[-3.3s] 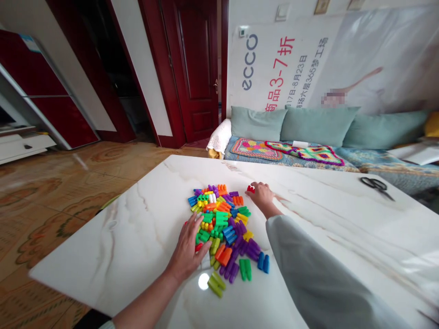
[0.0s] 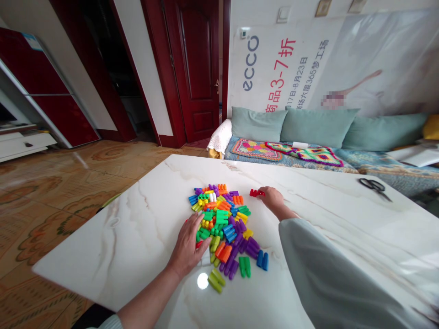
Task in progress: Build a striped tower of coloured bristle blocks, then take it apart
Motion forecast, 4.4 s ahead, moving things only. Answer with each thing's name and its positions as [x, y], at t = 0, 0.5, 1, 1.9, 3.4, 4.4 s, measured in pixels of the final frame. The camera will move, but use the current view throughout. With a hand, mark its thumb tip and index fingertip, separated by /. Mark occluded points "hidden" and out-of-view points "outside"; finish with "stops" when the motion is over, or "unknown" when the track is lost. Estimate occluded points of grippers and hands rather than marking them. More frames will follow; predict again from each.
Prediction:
green three-peg block: [222, 217] [222, 217] [222, 216] [253, 199] [250, 195] [250, 195]
green peg block: [244, 210] [244, 210] [244, 210] [244, 210] [241, 208] [271, 227]
right hand: [259, 196]/[258, 194] [254, 193]/[254, 187] [220, 221]/[222, 209] [259, 202]/[257, 198] [237, 204]/[230, 203] [269, 230]/[267, 227]

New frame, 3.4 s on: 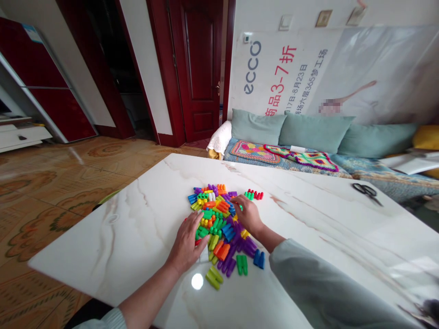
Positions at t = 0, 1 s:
green peg block: [239, 208] [268, 227]
right hand: [236, 204]/[230, 203] [266, 229]/[265, 227]

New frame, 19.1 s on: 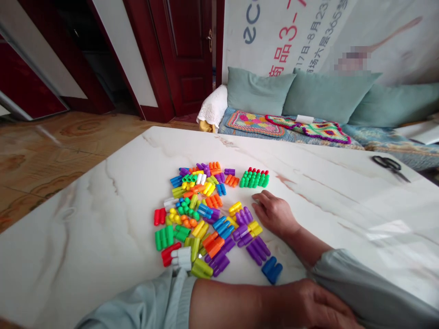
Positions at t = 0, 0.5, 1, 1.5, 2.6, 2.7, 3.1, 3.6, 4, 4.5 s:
green two-peg block: [181, 233] [181, 233] [181, 233] hidden [241, 202] [241, 201] [269, 188] [265, 189] [262, 185] [261, 184]
green three-peg block: [165, 239] [165, 239] [164, 228] [159, 215] [221, 205] [221, 205] [219, 204] [219, 203] [218, 202] [220, 195]
right hand: [255, 204]/[253, 200] [255, 203]/[253, 199] [256, 204]/[253, 200] [256, 203]/[253, 200] [239, 210]/[241, 206] [240, 209]/[243, 207] [274, 189]/[273, 188] [267, 193]/[269, 193] [262, 199]/[259, 193] [261, 199]/[258, 192]

